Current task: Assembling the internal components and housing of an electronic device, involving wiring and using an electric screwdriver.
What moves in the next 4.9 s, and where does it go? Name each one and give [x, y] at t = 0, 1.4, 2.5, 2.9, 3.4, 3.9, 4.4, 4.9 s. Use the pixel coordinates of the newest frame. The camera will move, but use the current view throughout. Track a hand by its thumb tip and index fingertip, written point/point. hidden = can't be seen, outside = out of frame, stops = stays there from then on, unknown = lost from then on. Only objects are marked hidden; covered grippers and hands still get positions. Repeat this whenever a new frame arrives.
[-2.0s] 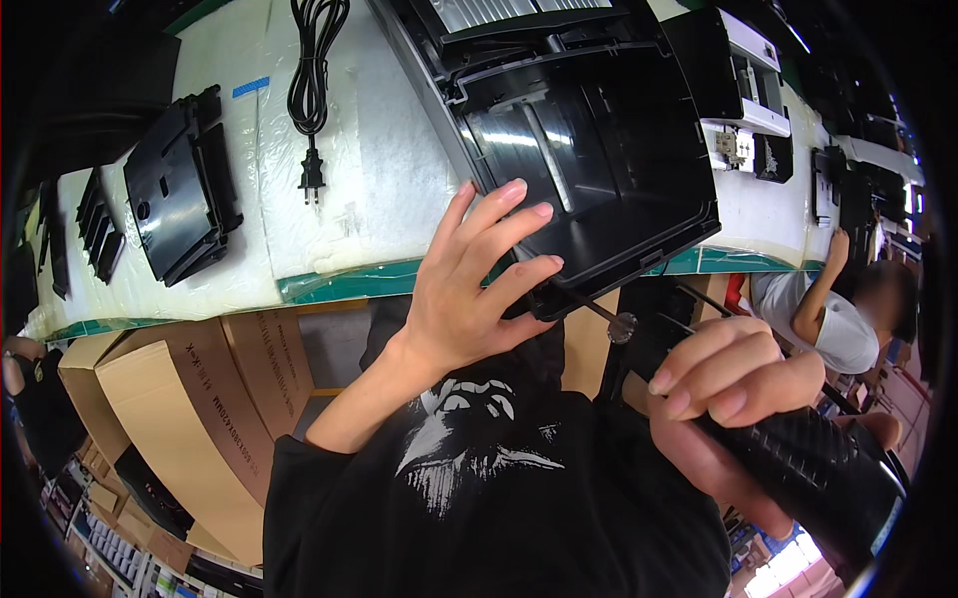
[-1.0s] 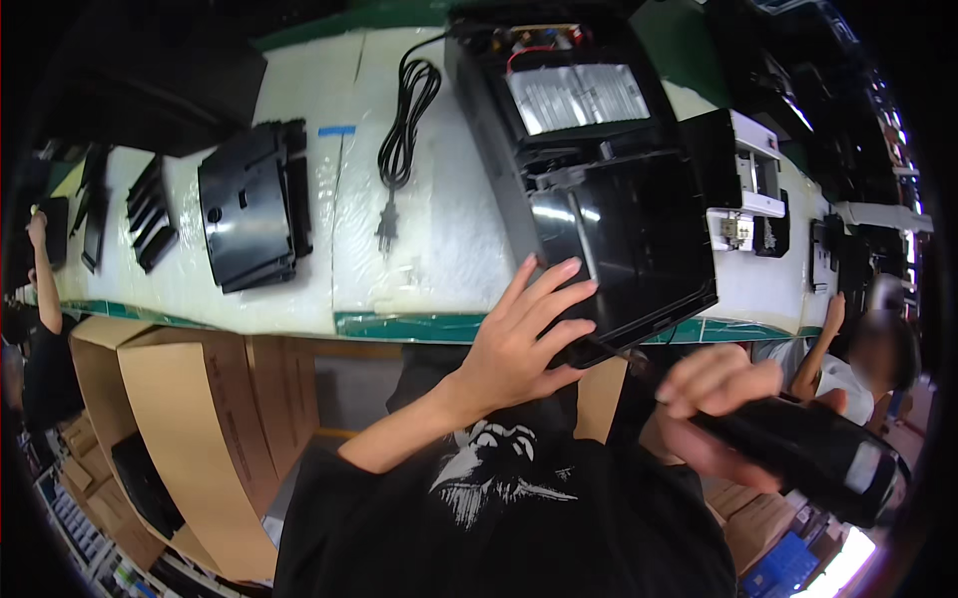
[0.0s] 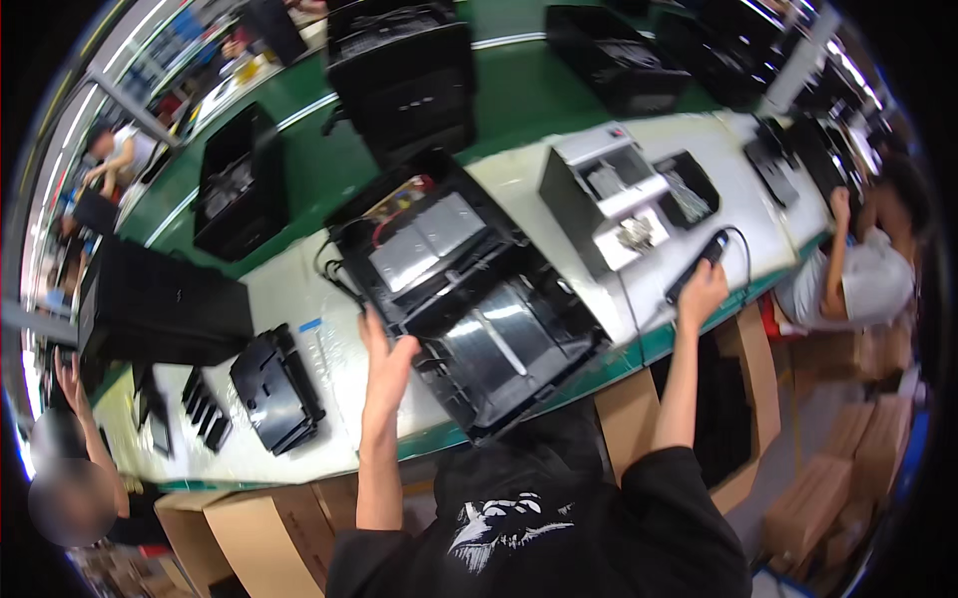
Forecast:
black device housing with inner cover: [467, 299] [677, 285] outside outside stops
open black housing with heat sinks: [401, 67] [401, 67] [401, 67] [401, 67] [470, 43] [282, 109] [176, 266] [203, 220]
left hand: [409, 341]/[372, 299] [470, 370]/[468, 293] [562, 31]/[578, 32] [468, 52]/[486, 42] [389, 62]/[380, 57] [199, 226]/[192, 185] [136, 320]/[141, 304] [161, 266]/[162, 258]
right hand: [704, 261]/[710, 261] [748, 583]/[791, 574] outside outside [515, 12]/outside [278, 73]/[277, 32] [176, 253]/[190, 221] [199, 234]/[204, 209]

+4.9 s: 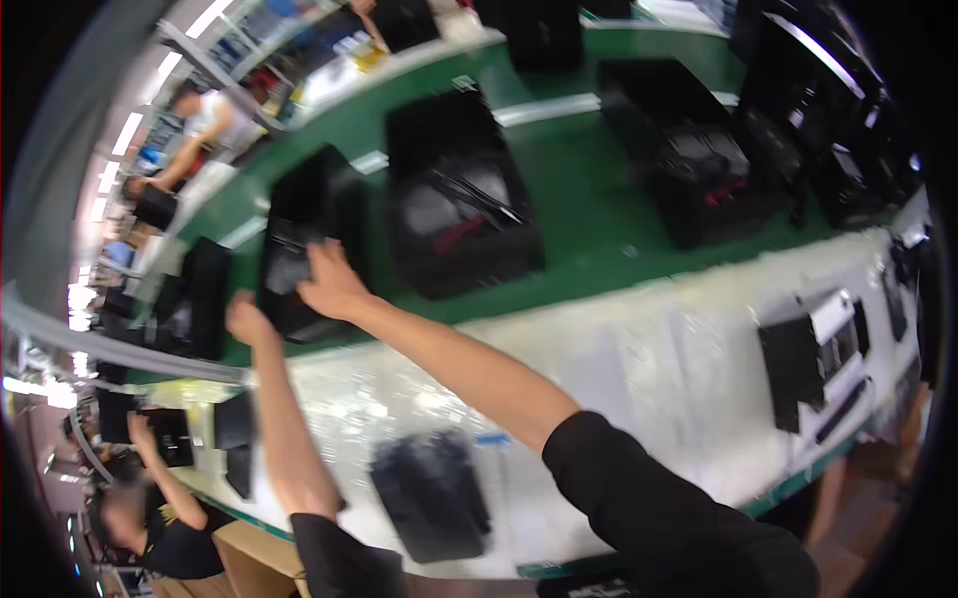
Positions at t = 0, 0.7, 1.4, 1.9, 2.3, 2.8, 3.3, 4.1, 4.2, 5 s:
open black housing with heat sinks: [311, 242] [234, 319] stops
open black housing with heat sinks and circuit board: [681, 152] [689, 151] [679, 345] [717, 499] [697, 478] [677, 462] [682, 461] stops
bundled black power cord: [696, 154] [696, 154] [679, 327] [734, 519] [790, 514] [760, 492] [771, 490] [722, 519] [718, 519] [745, 476]
left hand: [251, 292]/[252, 280] [304, 370]/[306, 354] [582, 532]/[589, 519] [703, 540]/[753, 498] [693, 555]/[703, 533] [677, 552]/[678, 547] [663, 555]/[673, 534] [693, 564]/[676, 546] [695, 563]/[677, 546] [622, 566]/[635, 559]
right hand: [317, 277]/[324, 242] [747, 210]/[746, 178] [682, 415]/[690, 383] [715, 555]/[763, 483] [773, 507]/[799, 471] [726, 512]/[751, 461] [728, 508]/[737, 493] [704, 546]/[703, 532] [703, 545]/[701, 530] [709, 551]/[735, 525]

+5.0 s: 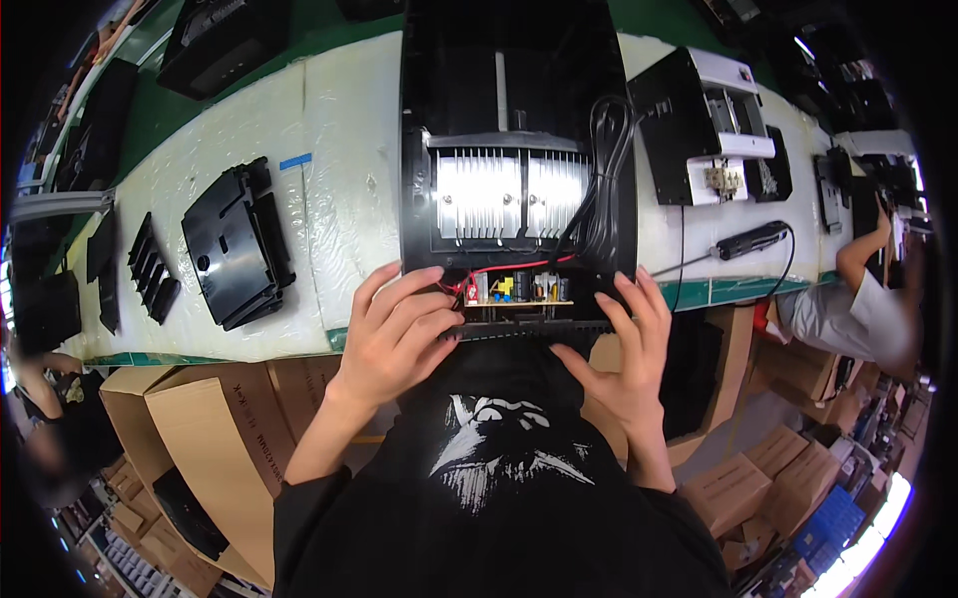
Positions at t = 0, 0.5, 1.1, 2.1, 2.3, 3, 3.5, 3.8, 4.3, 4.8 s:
open black housing with heat sinks and circuit board: [513, 167] [511, 183] [511, 181] [510, 182] [512, 185] [512, 189] [507, 174] [526, 170] stops
bundled black power cord: [605, 179] [605, 179] [605, 179] [605, 179] [605, 179] [615, 190] [770, 281] [816, 324] [621, 167] [625, 170]
left hand: [446, 331]/[453, 310] [437, 328]/[450, 335] [405, 150]/[411, 118] [430, 90]/[459, 72] [525, 102]/[541, 74] [613, 180]/[627, 140] [690, 319]/[734, 280] [730, 337]/[774, 298] [571, 265]/[616, 161] [581, 254]/[579, 235]
right hand: [578, 339]/[608, 292] [588, 334]/[593, 328] [575, 324]/[575, 317] [466, 353]/[445, 336] [575, 328]/[577, 308] [572, 326]/[565, 323] [563, 333]/[559, 328] [561, 321]/[562, 313] [565, 321]/[561, 314] [560, 329]/[560, 316]

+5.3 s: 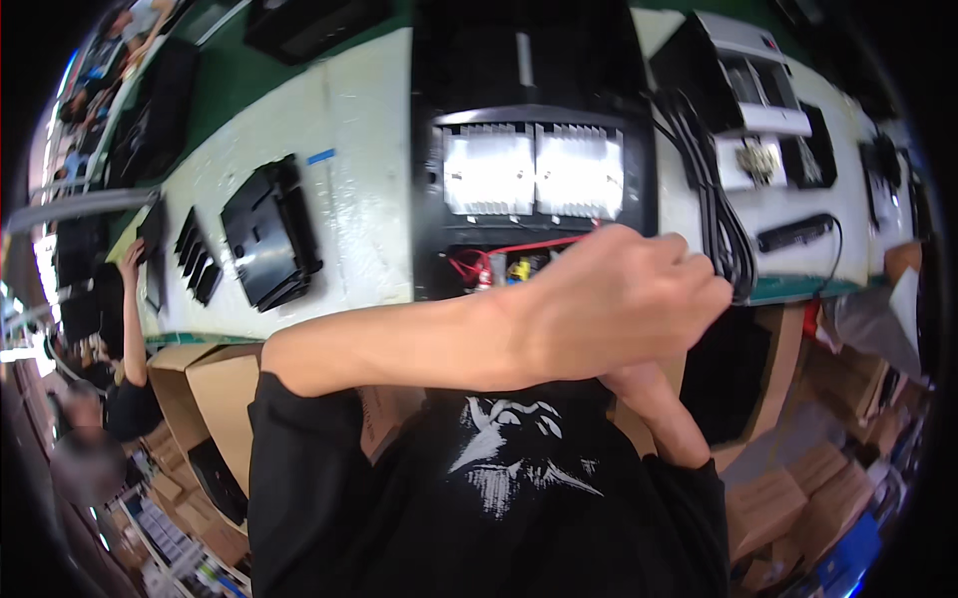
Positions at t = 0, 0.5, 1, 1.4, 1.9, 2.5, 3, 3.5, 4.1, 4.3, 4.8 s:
open black housing with heat sinks and circuit board: [531, 149] [527, 142] [527, 142] [524, 139] [529, 145] [536, 120] [550, 104] [534, 115] [533, 136] stops
bundled black power cord: [716, 209] [690, 157] [637, 161] [654, 170] [656, 181] [741, 211] [748, 423] [677, 349] [659, 326] [667, 325] [677, 316]
left hand: [671, 402]/[649, 307] [655, 265]/[655, 251] [598, 292]/[612, 242] [580, 327]/[596, 228] [589, 326]/[612, 209] [607, 316]/[643, 257] [631, 314]/[652, 287] [625, 286]/[634, 264] [623, 277]/[627, 261] [616, 288]/[623, 272] [607, 288]/[623, 270]
right hand: [572, 340]/[582, 322] [622, 341]/[652, 331] [601, 254]/[591, 216] [655, 245]/[626, 279] [698, 301]/[660, 330] [646, 272]/[673, 196] [721, 347]/[741, 321] [658, 323]/[694, 308] [664, 290]/[670, 318] [663, 291]/[668, 304] [661, 298]/[669, 307]

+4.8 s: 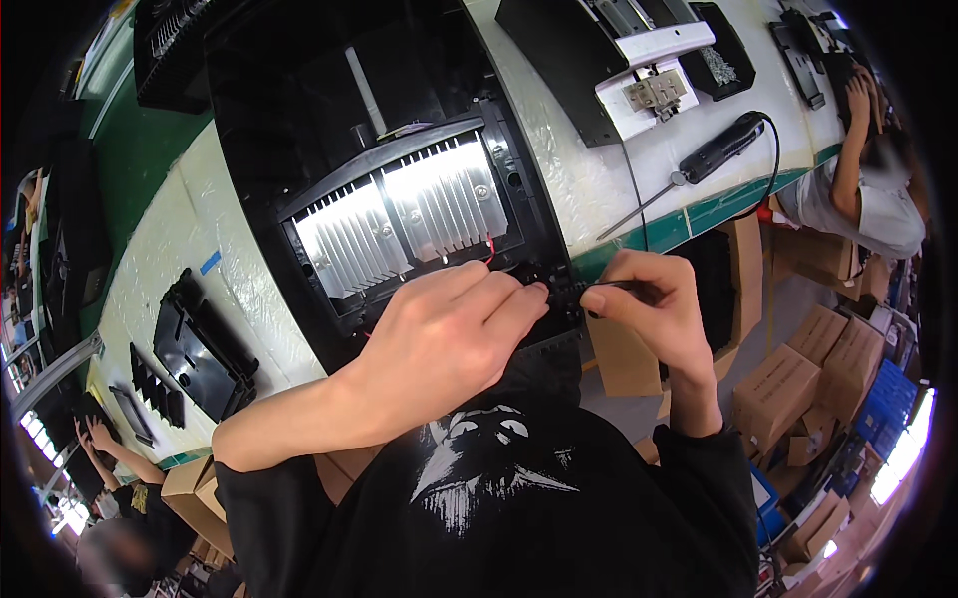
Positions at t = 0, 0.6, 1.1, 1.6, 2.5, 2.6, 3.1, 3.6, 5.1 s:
black electric screwdriver: [721, 147] [721, 147] [721, 147] [721, 147] [729, 147] [728, 147] [733, 151] [895, 324] hidden
open black housing with heat sinks and circuit board: [386, 179] [396, 192] [396, 193] [398, 197] [407, 204] [406, 203] [408, 172] [396, 167] [421, 191]
bundled black power cord: [614, 293] [595, 298] [597, 304] [593, 312] [596, 305] [596, 304] [597, 300] [597, 300] hidden
left hand: [519, 312]/[528, 292] [519, 315]/[531, 293] [512, 319]/[529, 290] [521, 317]/[533, 292] [417, 377]/[337, 314] [413, 374]/[338, 316] [409, 353]/[353, 321] [409, 369]/[354, 361] [456, 373]/[395, 369]
right hand: [584, 296]/[598, 298] [590, 283]/[616, 317] [588, 289]/[596, 300] [587, 292]/[593, 291] [735, 114]/[742, 150] [734, 114]/[739, 149] [743, 133]/[742, 148] unknown

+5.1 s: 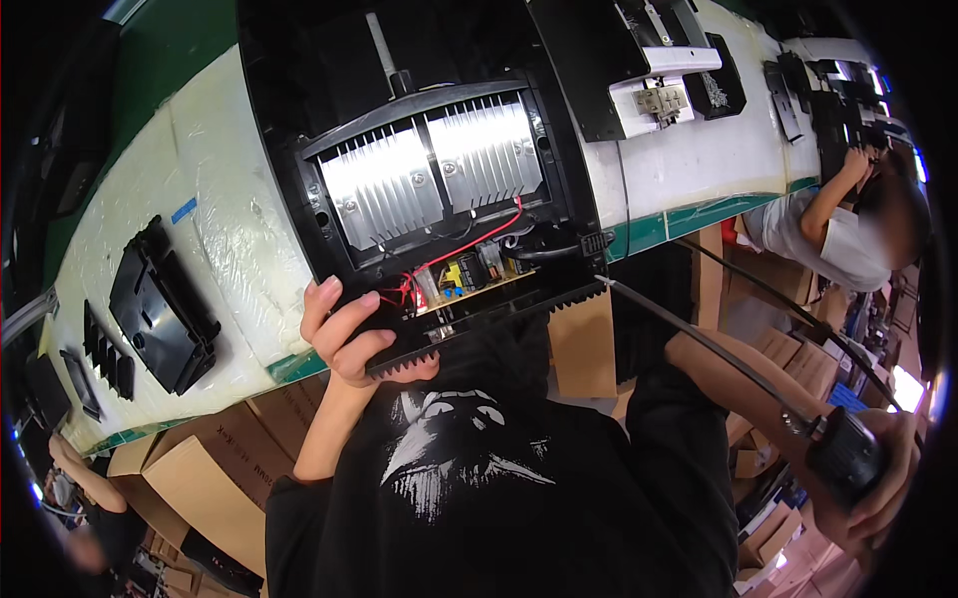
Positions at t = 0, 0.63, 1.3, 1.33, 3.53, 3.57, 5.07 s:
black electric screwdriver: hidden [748, 416] [759, 392] [760, 394] [694, 508] [666, 495] [450, 509]
open black housing with heat sinks and circuit board: [419, 157] [408, 162] [421, 163] [420, 162] [440, 148] [441, 147] [403, 154]
left hand: [436, 346]/[374, 337] [435, 349]/[373, 338] [435, 352]/[375, 337] [435, 352]/[375, 336] [480, 310]/[349, 230] [478, 310]/[349, 230] [461, 314]/[374, 227]

